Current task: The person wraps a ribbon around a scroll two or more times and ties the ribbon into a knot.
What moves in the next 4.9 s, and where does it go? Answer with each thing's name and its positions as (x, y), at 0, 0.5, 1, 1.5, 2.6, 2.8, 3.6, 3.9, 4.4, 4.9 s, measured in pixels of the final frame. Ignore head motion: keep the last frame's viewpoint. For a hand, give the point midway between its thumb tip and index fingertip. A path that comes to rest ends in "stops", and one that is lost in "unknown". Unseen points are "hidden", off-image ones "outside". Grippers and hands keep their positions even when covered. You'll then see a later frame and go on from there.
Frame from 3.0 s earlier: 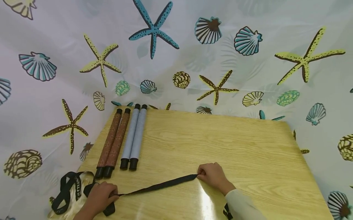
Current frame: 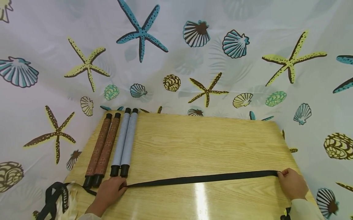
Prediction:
black lettered ribbon: (182, 180) (183, 181) (182, 180) (181, 179) (186, 179) (185, 180) (182, 179) (186, 180) (194, 179) (195, 179)
light blue double-roll scroll: (125, 141) (125, 141) (125, 141) (125, 141) (128, 142) (129, 142) (159, 158) (170, 170) (182, 178) (183, 178)
left hand: (130, 185) (125, 186) (115, 183) (126, 146) (133, 146) (136, 145) (161, 158) (172, 169) (183, 178) (174, 181)
right hand: (276, 171) (286, 173) (286, 173) (285, 171) (282, 174) (282, 174) (275, 176) (276, 176) (275, 176) (271, 175)

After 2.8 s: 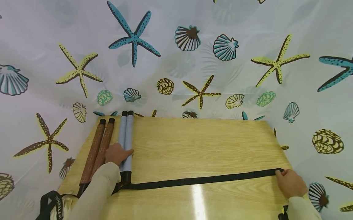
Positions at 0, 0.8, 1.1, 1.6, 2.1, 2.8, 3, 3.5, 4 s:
black lettered ribbon: (182, 182) (179, 182) (183, 182) (191, 181) (192, 181) (192, 180) (192, 180) (193, 179) (193, 177)
light blue double-roll scroll: (125, 147) (156, 161) (167, 173) (179, 180) stops
left hand: (132, 150) (158, 162) (168, 172) (180, 181) (171, 184) (116, 192) (114, 184) (117, 155) (126, 141)
right hand: (275, 171) (269, 173) (270, 174) (269, 174) (265, 172) (261, 171) (263, 168) (270, 158) (286, 142)

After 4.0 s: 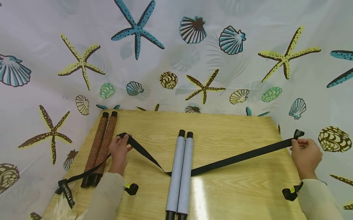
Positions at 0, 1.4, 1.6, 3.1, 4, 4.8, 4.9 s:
black lettered ribbon: (195, 172) (195, 169) (197, 172) (197, 115) (190, 121) (195, 117) (194, 119)
left hand: (129, 135) (151, 111) (155, 108) (189, 113) (191, 117) (183, 121) (179, 120)

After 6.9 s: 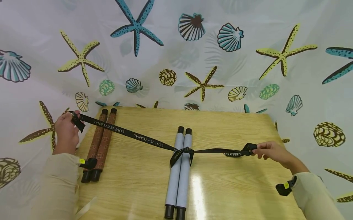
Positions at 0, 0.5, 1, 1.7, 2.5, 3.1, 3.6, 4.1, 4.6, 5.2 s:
black lettered ribbon: (183, 151) (184, 165) (182, 165) (182, 164) (180, 162) (182, 162) (181, 163) stops
left hand: (78, 112) (85, 118) (142, 129) (169, 153) (159, 155) (163, 139) (159, 142) (163, 140) (170, 143) (174, 146)
right hand: (254, 152) (261, 162) (212, 162) (196, 166) (202, 165) (204, 166) (205, 167) (213, 170) (232, 155) (207, 137)

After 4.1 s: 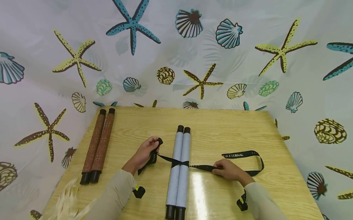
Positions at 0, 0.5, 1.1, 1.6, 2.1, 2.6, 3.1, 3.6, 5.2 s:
black lettered ribbon: (180, 163) (180, 161) (178, 161) (178, 160) (179, 159) (179, 156) (180, 155) (179, 155) (181, 160)
left hand: (162, 140) (170, 142) (173, 145) (173, 147) (182, 144) (175, 134) (175, 142) (159, 152) (183, 146)
right hand: (213, 169) (232, 154) (207, 136) (170, 122) (185, 144) (190, 141) (192, 142) (193, 139) (188, 139)

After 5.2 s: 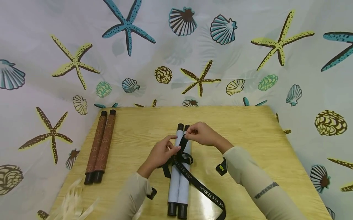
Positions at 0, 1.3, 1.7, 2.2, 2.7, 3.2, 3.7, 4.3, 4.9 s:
left hand: (183, 143) (176, 145) (176, 146) (174, 146) (166, 147) (163, 147) (161, 147) (160, 146) (167, 157)
right hand: (187, 137) (183, 160) (186, 158) (186, 161) (198, 154) (211, 155) (224, 163) (230, 166) (217, 160)

